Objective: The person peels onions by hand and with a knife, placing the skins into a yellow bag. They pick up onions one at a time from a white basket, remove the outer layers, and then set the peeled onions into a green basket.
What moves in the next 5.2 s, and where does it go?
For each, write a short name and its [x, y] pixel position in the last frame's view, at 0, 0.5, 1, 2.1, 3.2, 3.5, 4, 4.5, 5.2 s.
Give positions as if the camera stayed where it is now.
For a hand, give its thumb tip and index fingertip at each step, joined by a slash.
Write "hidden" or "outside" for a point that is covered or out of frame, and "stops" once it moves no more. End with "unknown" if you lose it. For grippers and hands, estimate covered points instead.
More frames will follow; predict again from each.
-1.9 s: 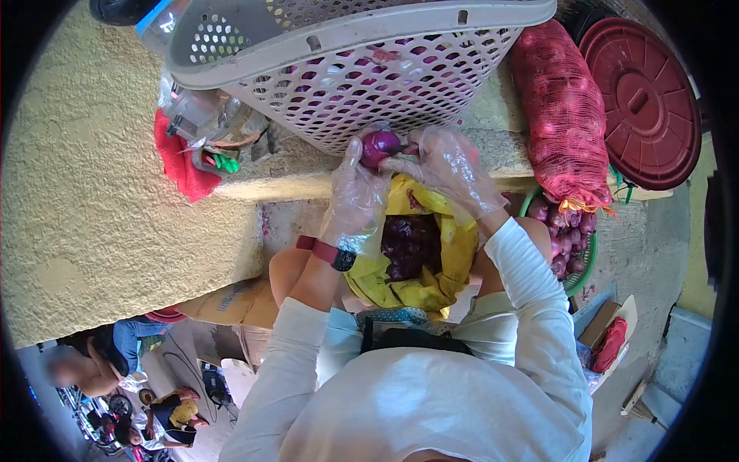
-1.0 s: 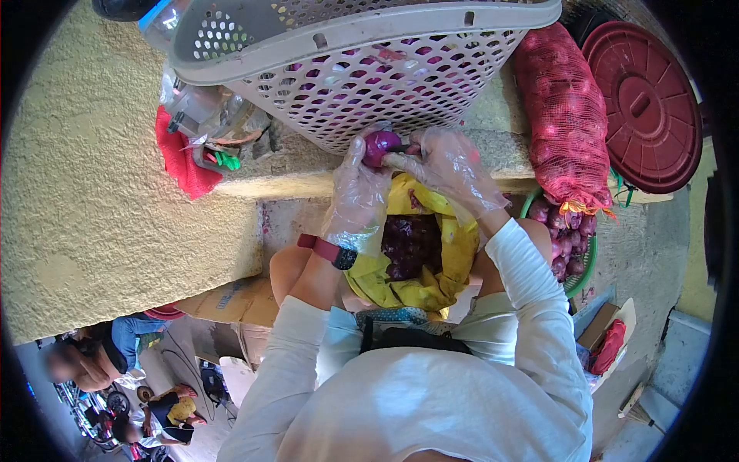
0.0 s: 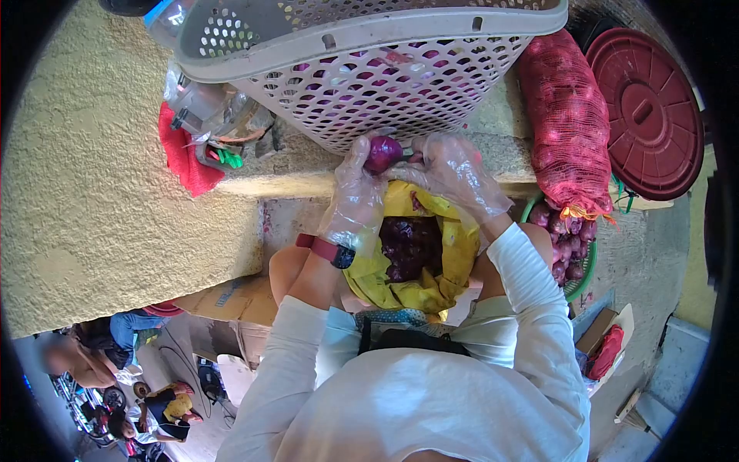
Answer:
glossy peeled red onion: [382, 154] [382, 153] [383, 155] [384, 155] [382, 156] [383, 157] [379, 161] [380, 167] [372, 169]
left hand: [360, 139]/[378, 135] [360, 139]/[376, 134] [362, 139]/[376, 135] [363, 140]/[376, 135] [366, 142]/[381, 140] [365, 141]/[380, 139] [358, 142]/[378, 138] [365, 144]/[387, 149] [355, 135]/[384, 153]

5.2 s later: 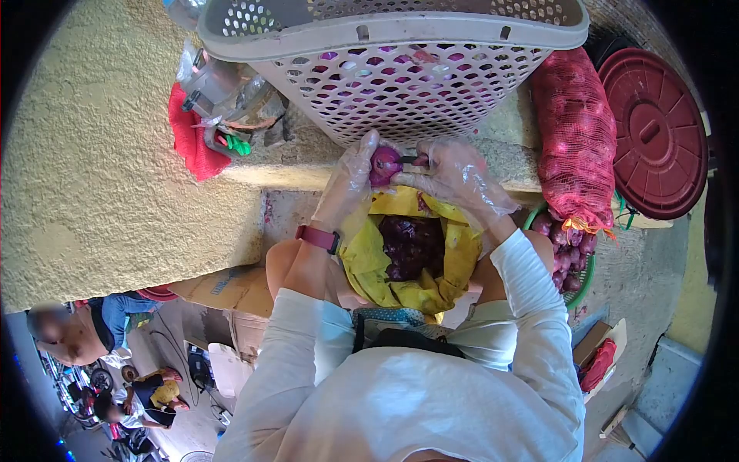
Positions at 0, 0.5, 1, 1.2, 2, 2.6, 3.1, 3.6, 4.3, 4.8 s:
small knife with pink handle: [418, 161] [415, 164] [418, 162] [418, 163] [417, 162] [417, 166] [419, 174] [415, 193] [409, 210] [417, 162]
left hand: [371, 130]/[397, 150] [382, 137]/[394, 152] [379, 136]/[392, 155] [374, 137]/[390, 155] [366, 133]/[387, 146] [375, 136]/[388, 152] [375, 139]/[391, 156] [366, 135]/[379, 145] [366, 141]/[378, 147] [370, 146]/[391, 150]
right hand: [397, 182]/[425, 164] [395, 186]/[425, 168] [397, 180]/[423, 164] [400, 185]/[425, 166] [398, 183]/[419, 160] [398, 184]/[421, 167] [399, 187]/[418, 173] [399, 214]/[422, 195] [403, 241]/[427, 209] [392, 187]/[425, 169]

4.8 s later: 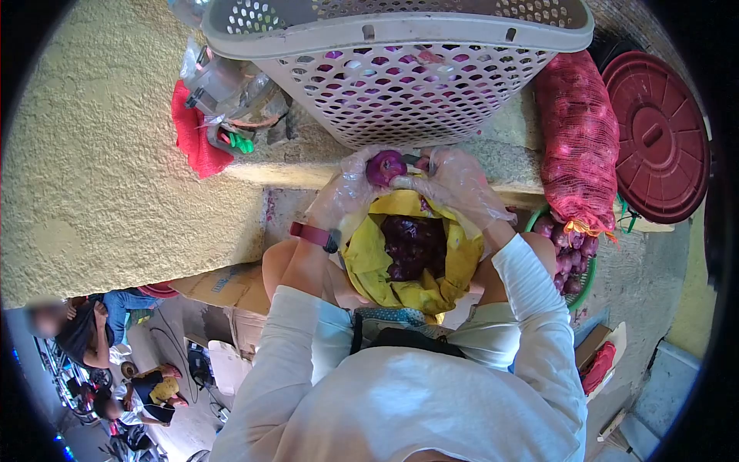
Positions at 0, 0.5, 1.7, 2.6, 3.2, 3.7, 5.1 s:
glossy peeled red onion: [386, 169] [387, 166] [390, 169] [382, 165] [380, 162] [377, 167] [387, 190]
small knife with pink handle: [420, 163] [420, 168] [415, 181] [416, 203] [418, 170] [414, 189] [413, 185]
left hand: [374, 146]/[394, 150] [376, 146]/[393, 148] [377, 151]/[390, 150] [369, 143]/[384, 145] [364, 140]/[382, 141] [369, 145]/[384, 146] [393, 159]/[396, 184]
right hand: [395, 187]/[428, 170] [396, 178]/[420, 180] [392, 191]/[416, 197] [398, 249]/[430, 224] [396, 186]/[424, 178] [402, 210]/[422, 194] [397, 208]/[418, 178]

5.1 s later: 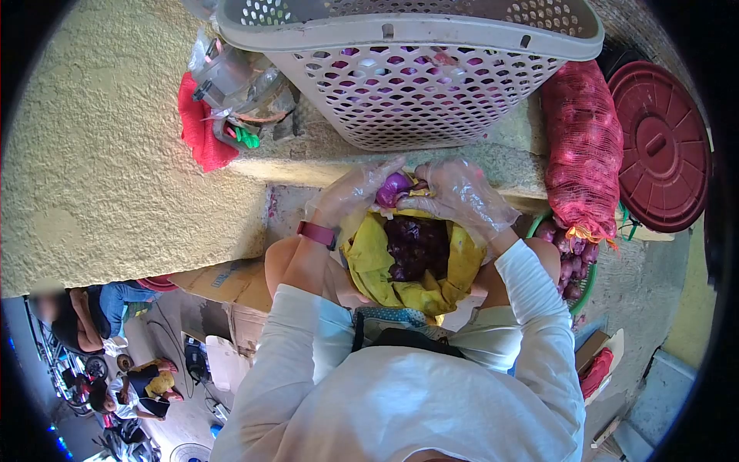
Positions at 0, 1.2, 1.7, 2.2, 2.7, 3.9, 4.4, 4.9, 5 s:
glossy peeled red onion: [394, 189] [390, 189] [404, 188] [178, 33] hidden hidden hidden hidden hidden
small knife with pink handle: [420, 186] [425, 208] [428, 210] [430, 207] [430, 207] [447, 210] [601, 269] [582, 263] [581, 264]
left hand: [401, 159]/[403, 184] [398, 162]/[398, 182] [408, 163]/[415, 171] [159, 45]/[129, 19] outside outside [427, 190]/[431, 140] [425, 245]/[420, 235] [425, 243]/[421, 233]
right hand: [404, 208]/[425, 178] [405, 249]/[430, 228] [423, 247]/[427, 229] [425, 240]/[432, 232] [423, 238]/[431, 231] [447, 229]/[458, 215] [592, 262]/[610, 259] [569, 260]/[580, 263] [564, 265]/[574, 269]

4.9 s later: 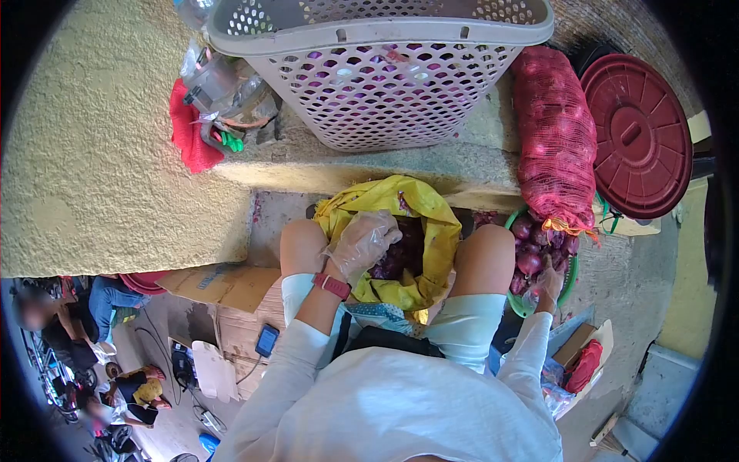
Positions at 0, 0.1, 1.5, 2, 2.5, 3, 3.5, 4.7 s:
small knife with pink handle: [562, 256] [562, 258] [573, 275] [436, 217] [444, 191] [441, 167] [440, 165] [432, 182]
unpeeled red onion: hidden hidden [539, 290] [413, 220] [389, 193] [414, 172] [410, 170] [411, 180]
left hand: [397, 238]/[393, 229] [397, 237]/[394, 227] [401, 228]/[396, 223] [400, 209]/[424, 198] [376, 172]/[395, 175] [404, 147]/[423, 160] [403, 143]/[420, 161] [405, 154]/[420, 166]
right hand: [549, 253]/[561, 257] [545, 260]/[556, 264] [564, 267]/[557, 265] [412, 231]/[423, 213] [444, 199]/[437, 197] [423, 189]/[434, 175] [422, 195]/[443, 176] [417, 198]/[441, 183]

